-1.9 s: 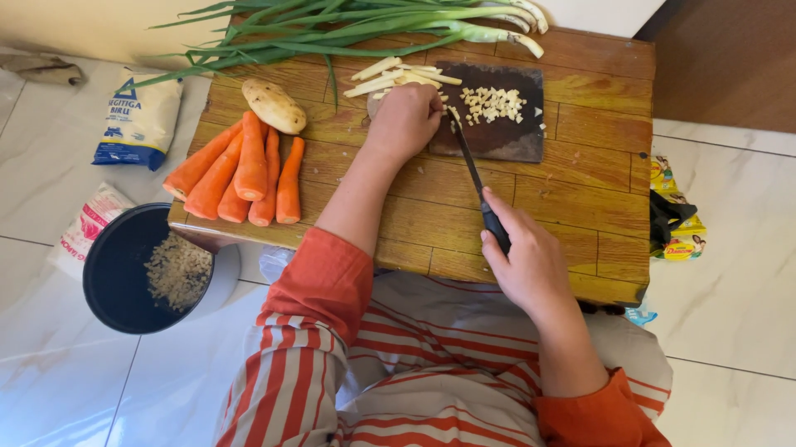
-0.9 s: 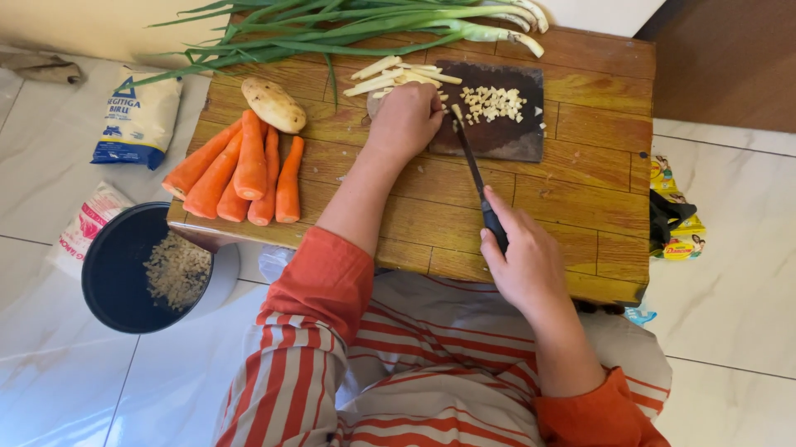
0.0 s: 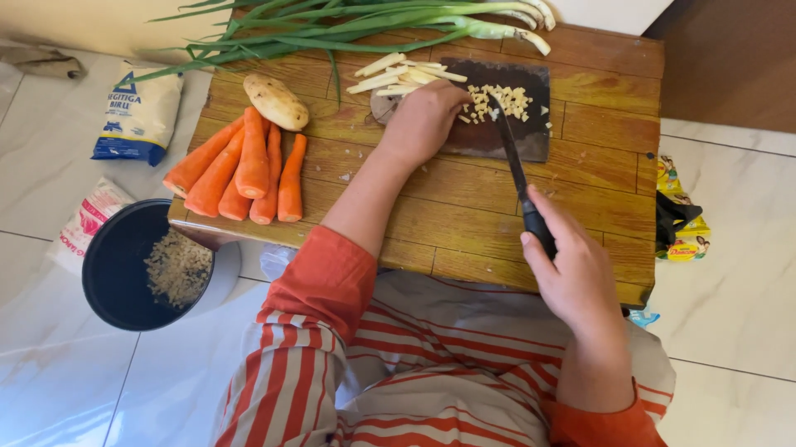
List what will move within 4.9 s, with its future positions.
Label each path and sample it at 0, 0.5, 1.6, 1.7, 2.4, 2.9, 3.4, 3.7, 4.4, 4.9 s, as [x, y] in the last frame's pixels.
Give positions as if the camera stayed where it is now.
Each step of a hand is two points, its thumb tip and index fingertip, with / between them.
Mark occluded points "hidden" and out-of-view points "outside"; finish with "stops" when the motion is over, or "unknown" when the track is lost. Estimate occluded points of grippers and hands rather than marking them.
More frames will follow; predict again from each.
black-handled kitchen knife: [519, 178] [529, 158] [513, 167] [511, 167] [512, 172] [511, 172] [514, 174] [498, 170] stops
pile of potato strips: [400, 73] [405, 69] [422, 78] stops
left hand: [461, 103]/[471, 99] [435, 104]/[435, 95] [446, 108]/[450, 104] [448, 109]/[455, 107] [448, 112]/[452, 109] [442, 112]/[448, 111] [440, 112]/[443, 114] [444, 114]/[441, 113] [442, 112]/[442, 111] [437, 113]/[441, 111]
right hand: [528, 236]/[530, 188] [553, 205]/[542, 162] [536, 220]/[530, 181] [533, 219]/[527, 180] [534, 222]/[525, 183] [533, 225]/[527, 186] [538, 228]/[531, 187] [518, 219]/[510, 181] [529, 227]/[520, 188] [521, 226]/[512, 186]

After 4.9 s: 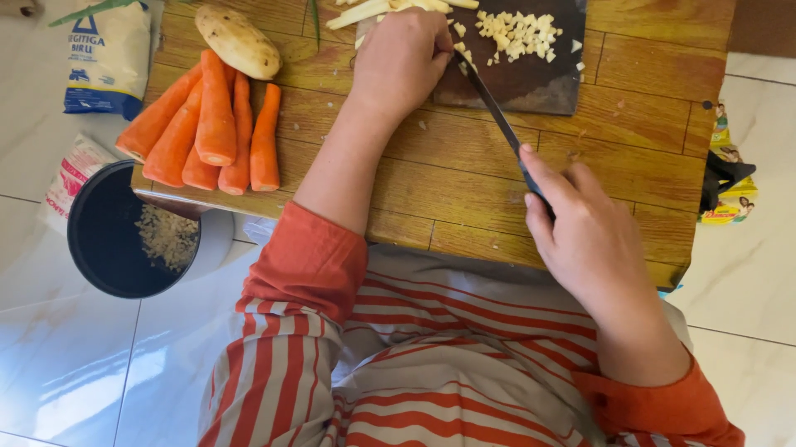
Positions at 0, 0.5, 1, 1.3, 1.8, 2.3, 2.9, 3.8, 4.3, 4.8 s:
black-handled kitchen knife: [509, 134] [502, 131] [500, 129] [502, 131] [528, 119] [519, 132] [516, 135] [519, 141] [511, 138] [503, 133]
left hand: [437, 53]/[442, 51] [438, 51]/[437, 53] [442, 51]/[436, 53] [441, 49]/[438, 52] [433, 53]/[435, 50] [461, 55]/[459, 54] [454, 54]/[451, 57] [448, 56]/[444, 56] [445, 55]/[447, 53] [440, 50]/[444, 50]
right hand: [533, 199]/[524, 150] [526, 194]/[519, 148] [522, 191]/[515, 145] [524, 194]/[518, 147] [548, 185]/[545, 134] [540, 198]/[537, 149] [537, 197]/[530, 149] [544, 208]/[535, 158] [533, 200]/[526, 151] [524, 196]/[517, 147]

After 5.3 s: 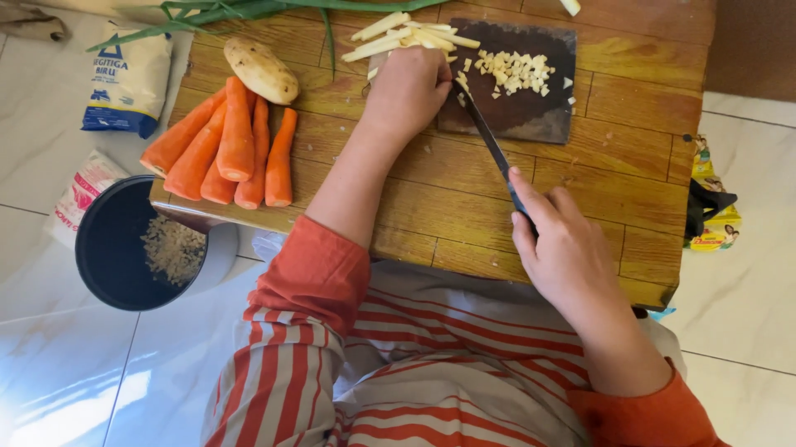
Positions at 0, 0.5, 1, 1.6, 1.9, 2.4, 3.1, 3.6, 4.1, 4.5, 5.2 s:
black-handled kitchen knife: [498, 155] [500, 157] [514, 163] [500, 160] [512, 168] [501, 140] [559, 135] [536, 146] [539, 141] [529, 146] [521, 146]
pile of potato strips: [404, 36] [404, 36] [404, 36] [404, 36] [404, 36] [406, 35] [407, 37] [423, 41] [402, 35] stops
pile of diced potato: [516, 71] [516, 71] [516, 71] [516, 71] [516, 71] [516, 71] [534, 66] stops
left hand: [444, 82]/[444, 85] [444, 85]/[441, 91] [440, 87]/[443, 86] [437, 85]/[439, 90] [440, 72]/[438, 81] [420, 71]/[421, 57] [410, 53]/[421, 48] [392, 45]/[407, 31] [463, 96]/[450, 68] [463, 86]/[452, 80] [463, 82]/[462, 76]
right hand: [518, 215]/[512, 170] [525, 219]/[518, 174] [534, 223]/[528, 175] [519, 219]/[513, 172] [532, 226]/[526, 177] [518, 200]/[509, 159] [571, 196]/[576, 149] [549, 203]/[548, 155] [554, 202]/[553, 154] [547, 206]/[543, 160] [537, 207]/[535, 161]

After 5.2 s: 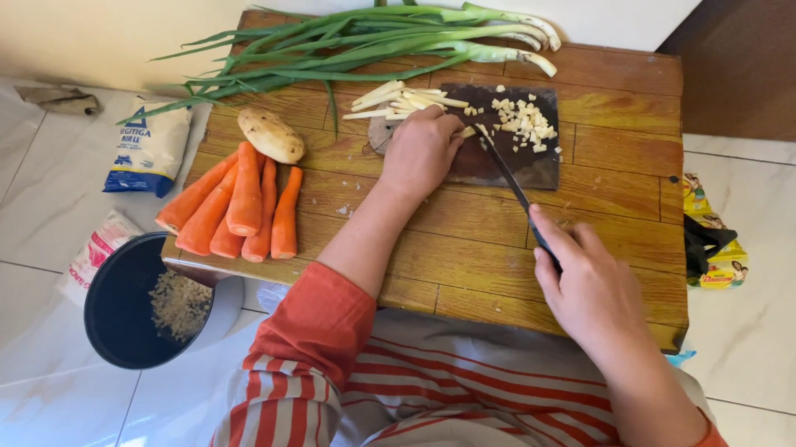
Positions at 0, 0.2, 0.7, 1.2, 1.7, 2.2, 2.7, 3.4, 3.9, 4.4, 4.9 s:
black-handled kitchen knife: [517, 194] [515, 192] [512, 192] [514, 189] [511, 194] [518, 204] [507, 198] [509, 201] [496, 196] [501, 204] [500, 205]
left hand: [459, 138]/[457, 132] [460, 137]/[458, 132] [459, 138]/[460, 130] [458, 144]/[461, 132] [457, 144]/[458, 134] [461, 139]/[451, 137] [460, 140]/[449, 136] [456, 143]/[451, 137] [451, 143]/[451, 135] [452, 143]/[444, 139] [449, 142]/[446, 142]
right hand: [539, 251]/[532, 207] [535, 250]/[528, 205] [531, 251]/[525, 205] [535, 247]/[525, 204] [535, 256]/[524, 211] [542, 262]/[535, 217] [529, 258]/[520, 212] [536, 265]/[524, 221] [520, 258]/[508, 215] [524, 266]/[516, 219] [524, 266]/[517, 219]

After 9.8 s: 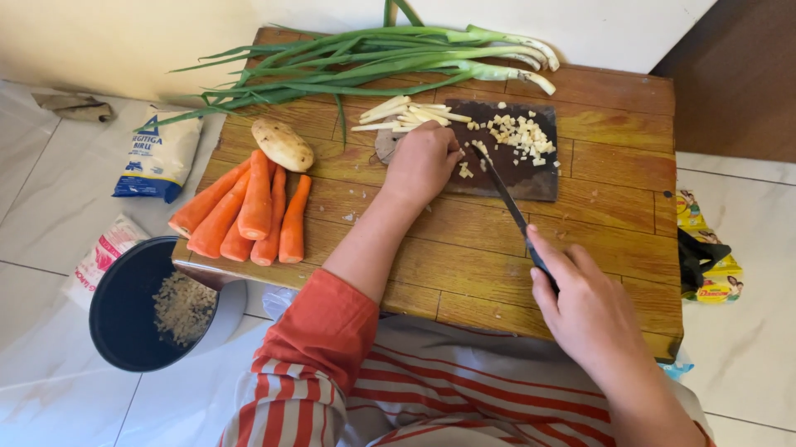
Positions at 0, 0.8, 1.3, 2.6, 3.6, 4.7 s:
black-handled kitchen knife: [517, 216] [503, 215] [501, 217] [497, 213] [502, 206] [539, 192]
left hand: [456, 155]/[451, 155] [449, 153]/[448, 155] [452, 156]/[447, 154] [449, 158]/[446, 154] [457, 158]/[460, 153] [427, 135]/[432, 113]
right hand: [537, 273]/[531, 227] [525, 275]/[516, 229] [527, 277]/[513, 234] [518, 272]/[506, 228] [520, 262]/[512, 221] [558, 249]/[554, 205]

